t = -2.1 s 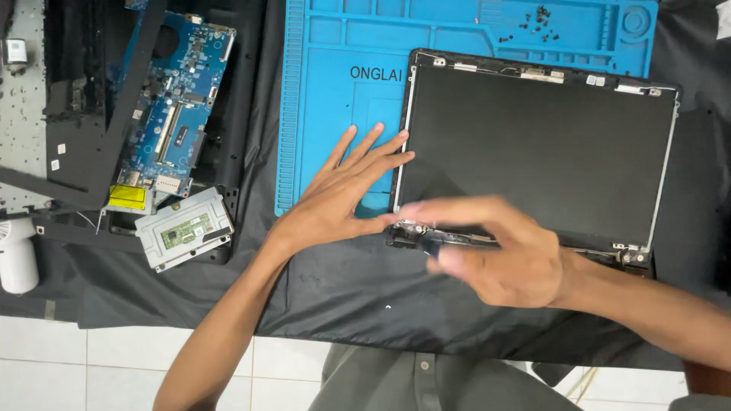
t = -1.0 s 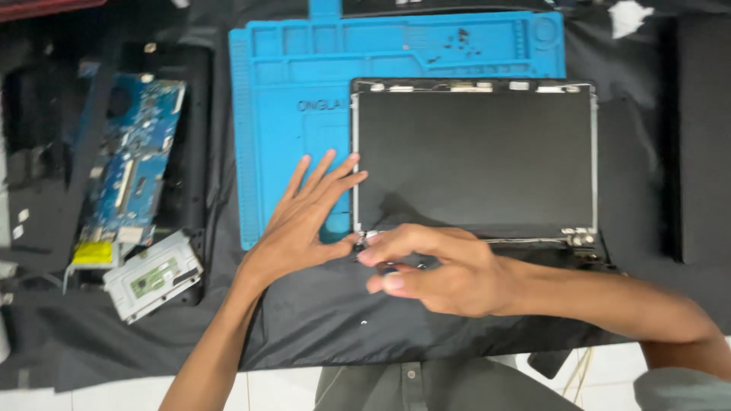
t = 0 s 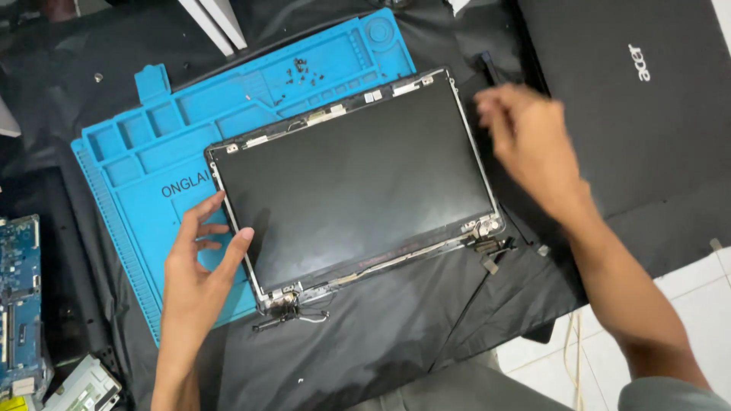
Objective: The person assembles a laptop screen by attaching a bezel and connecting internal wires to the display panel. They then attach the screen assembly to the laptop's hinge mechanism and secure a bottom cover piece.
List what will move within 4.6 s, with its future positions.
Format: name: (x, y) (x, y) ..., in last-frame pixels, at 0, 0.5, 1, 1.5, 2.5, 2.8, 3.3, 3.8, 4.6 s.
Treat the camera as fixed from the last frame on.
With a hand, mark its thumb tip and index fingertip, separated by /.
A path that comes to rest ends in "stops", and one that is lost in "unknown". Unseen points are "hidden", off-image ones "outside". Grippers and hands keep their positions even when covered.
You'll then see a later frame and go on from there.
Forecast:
laptop display panel assembly with hinges: (352, 188) (353, 179) (346, 193) (321, 215) (368, 229) (368, 238) (313, 199) (310, 188) (318, 194)
left hand: (249, 234)/(222, 195) (201, 222)/(197, 192) (193, 242)/(173, 194) (160, 236)/(150, 199) (203, 220)/(196, 228) (217, 220)/(206, 236) (167, 166)/(160, 172) (137, 160)/(144, 169) (263, 222)/(227, 168)
right hand: (486, 104)/(487, 95) (485, 123)/(476, 118) (496, 136)/(493, 126) (464, 144)/(447, 123) (433, 128)/(430, 129) (429, 138)/(424, 137) (434, 141)/(426, 109) (426, 142)/(423, 115) (431, 127)/(439, 91)

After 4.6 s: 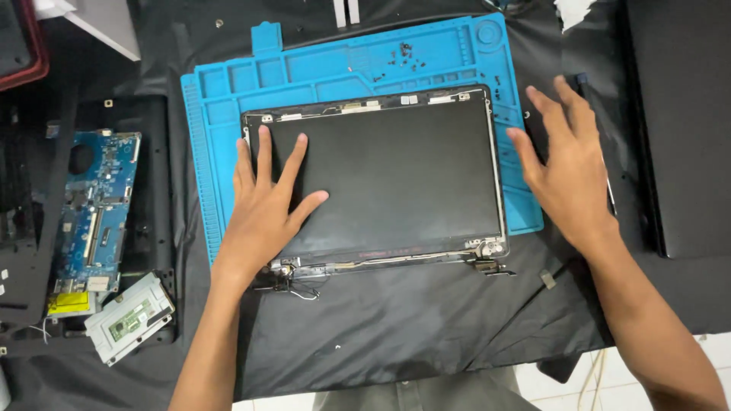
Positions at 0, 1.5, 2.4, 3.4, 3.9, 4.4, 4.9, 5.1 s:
laptop display panel assembly with hinges: (377, 180) (391, 171) stops
black Acer screen bezel: outside outside (6, 219) (37, 238) (64, 254) (76, 253) (94, 239) (85, 247)
laptop palmrest with metal keyboard plate: outside outside outside (43, 231) (46, 252) (66, 265) (84, 259) (70, 259)
blue laptop motherboard: (94, 217) (94, 217) (94, 217) (94, 217) (154, 236) (165, 239) (193, 229) (196, 233)
left hand: (325, 196)/(302, 138) (129, 166)/(106, 180) outside outside outside outside outside outside
right hand: (513, 133)/(531, 98) (273, 227)/(297, 210) (218, 223)/(227, 221) (45, 281)/outside (68, 282)/(27, 276) (80, 285)/(25, 294) (84, 271)/(54, 265) (75, 274)/(46, 270)

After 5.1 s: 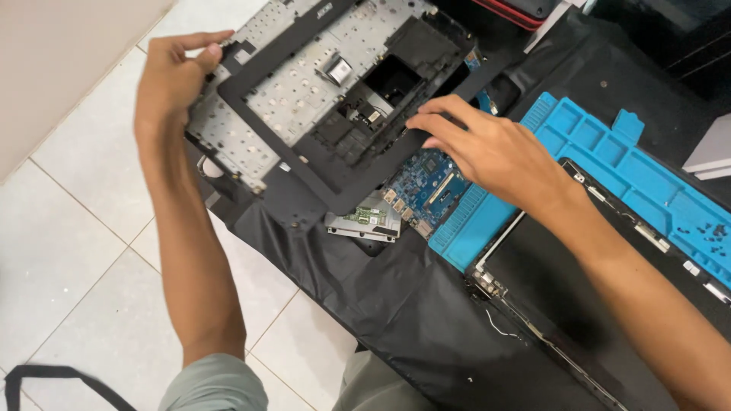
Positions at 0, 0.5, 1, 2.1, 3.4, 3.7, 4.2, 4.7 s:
black Acer screen bezel: (354, 100) (389, 110) (404, 116) (618, 343) outside (700, 329) (660, 316) (697, 340)
laptop palmrest with metal keyboard plate: (331, 94) (353, 104) (364, 112) (475, 161) stops
blue laptop motherboard: (434, 177) (450, 185) (470, 172) stops
left hand: (220, 46)/(232, 33) (252, 52)/(263, 41) (269, 58)/(262, 58) (558, 210)/(558, 175) (617, 247)/(643, 197) (534, 255)/(530, 242) (526, 266)/(544, 234) (530, 268)/(553, 242)
right hand: (426, 148)/(415, 126) (445, 167)/(437, 144) (484, 159)/(474, 133) outside outside outside outside outside

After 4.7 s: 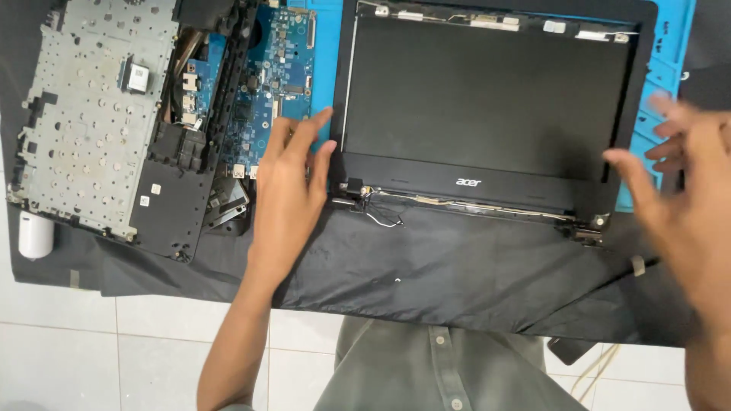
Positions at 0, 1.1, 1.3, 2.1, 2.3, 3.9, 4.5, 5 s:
laptop display panel assembly with hinges: (489, 105) (489, 105) (489, 105) (489, 105) (489, 105) (489, 105) (498, 117) (449, 170)
black Acer screen bezel: (489, 97) (481, 105) (481, 105) (481, 105) (481, 105) hidden hidden outside
left hand: (331, 149)/(326, 110) (367, 232)/(376, 218) (366, 235)/(374, 218) (381, 232)/(374, 218) (381, 227)/(367, 217) (445, 243)/(451, 211) (417, 191)/(409, 219) (354, 193)/(356, 206)
right hand: (608, 163)/(673, 100) (412, 254)/(403, 207) (413, 233)/(406, 218) (401, 211)/(404, 201) (413, 227)/(413, 224) unknown

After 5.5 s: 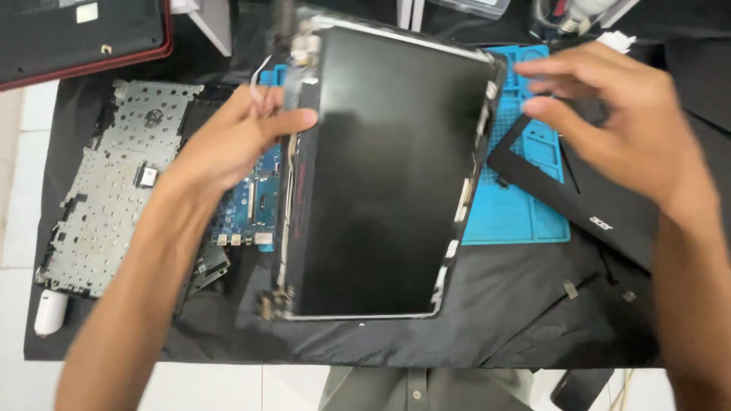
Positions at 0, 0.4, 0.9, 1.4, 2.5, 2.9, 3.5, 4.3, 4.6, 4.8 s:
laptop display panel assembly with hinges: (383, 171) (378, 157) (365, 166) (370, 167) (363, 167) (370, 169) (364, 171) (369, 176) (365, 178) (365, 181)
left hand: (313, 121)/(297, 125) (373, 72)/(348, 73) (422, 88)/(423, 53) (441, 100)/(444, 68) (470, 84)/(464, 64) (471, 90)/(467, 70) (472, 88)/(464, 76) (484, 104)/(473, 92) (488, 102)/(465, 95) (487, 104)/(460, 97)
right hand: (528, 109)/(527, 66) (476, 65)/(486, 17) (505, 142)/(519, 114) (490, 73)/(484, 43) (473, 77)/(475, 52) (471, 79)/(475, 59) (502, 80)/(513, 65) (507, 79)/(502, 81) (503, 81)/(497, 81) (500, 87)/(490, 89)

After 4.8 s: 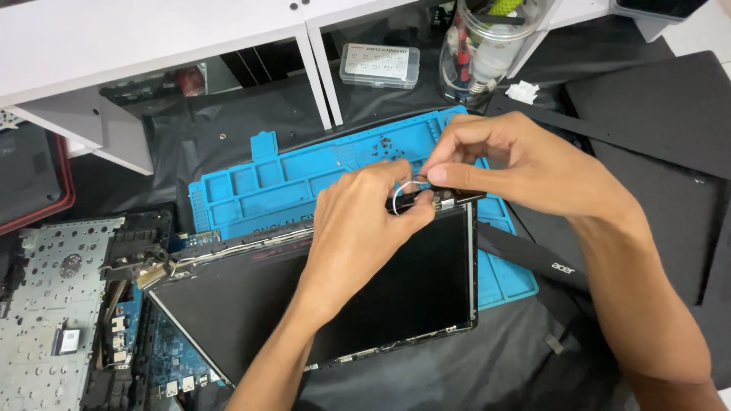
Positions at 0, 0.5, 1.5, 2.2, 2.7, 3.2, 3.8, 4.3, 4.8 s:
laptop display panel assembly with hinges: (333, 285) (331, 273) (324, 278) (324, 279) (322, 280) (323, 290) (317, 293) stops
left hand: (430, 197)/(403, 193) (404, 166)/(377, 163) (403, 155)/(394, 145) (397, 158)/(381, 156) (400, 156)/(385, 154) (386, 170)/(380, 156) (390, 184)/(376, 162) (385, 177)/(376, 161) (375, 178)/(384, 165)
right hand: (438, 180)/(430, 180) (414, 169)/(409, 154) (409, 166)/(408, 156) (409, 164)/(403, 152) (410, 165)/(413, 156) (410, 178)/(401, 163) (411, 180)/(401, 166) (398, 191)/(395, 166) (396, 196)/(409, 181)

